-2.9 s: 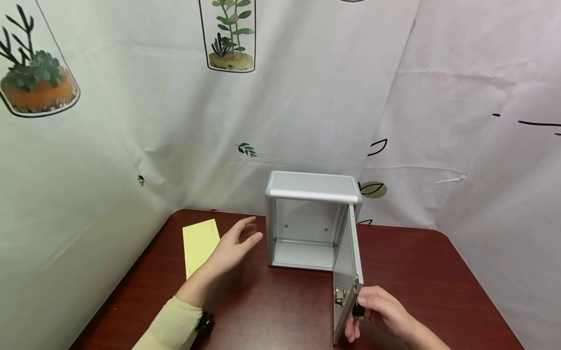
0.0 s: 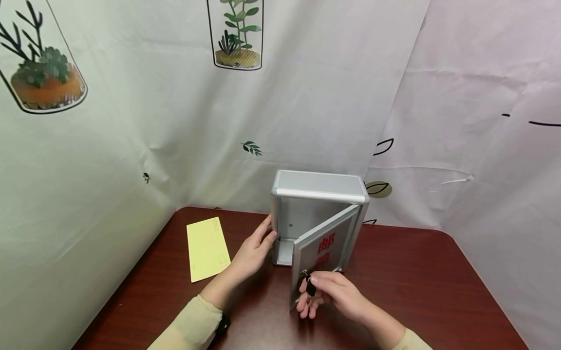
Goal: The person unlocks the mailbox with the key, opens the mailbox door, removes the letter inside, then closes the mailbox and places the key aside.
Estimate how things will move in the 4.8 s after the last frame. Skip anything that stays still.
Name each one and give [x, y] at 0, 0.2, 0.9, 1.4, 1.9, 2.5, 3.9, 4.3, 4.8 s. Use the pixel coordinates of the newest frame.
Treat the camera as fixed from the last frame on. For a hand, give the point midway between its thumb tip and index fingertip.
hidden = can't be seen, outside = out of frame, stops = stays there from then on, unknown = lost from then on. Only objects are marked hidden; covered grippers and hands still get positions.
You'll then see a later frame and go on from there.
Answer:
silver mailbox door with red characters: [323, 254] [320, 252] [316, 245] [316, 241] [316, 238] stops
black-headed mailbox key: [309, 285] [306, 281] [296, 267] [292, 259] [290, 252] [289, 246] [289, 244] stops
right hand: [303, 290] [298, 286] [287, 271] [284, 263] [281, 256] [280, 249] stops

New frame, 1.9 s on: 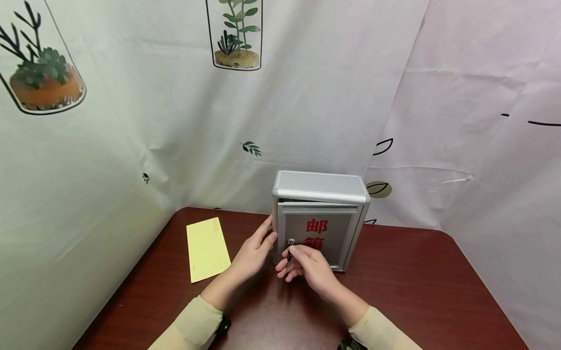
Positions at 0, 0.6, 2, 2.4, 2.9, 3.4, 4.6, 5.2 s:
black-headed mailbox key: [290, 252] [289, 246] [289, 245] [290, 243] [291, 242] [292, 242] [289, 249] [288, 263]
right hand: [281, 256] [280, 249] [278, 249] [280, 250] [282, 249] [284, 251] [282, 258] [280, 274]

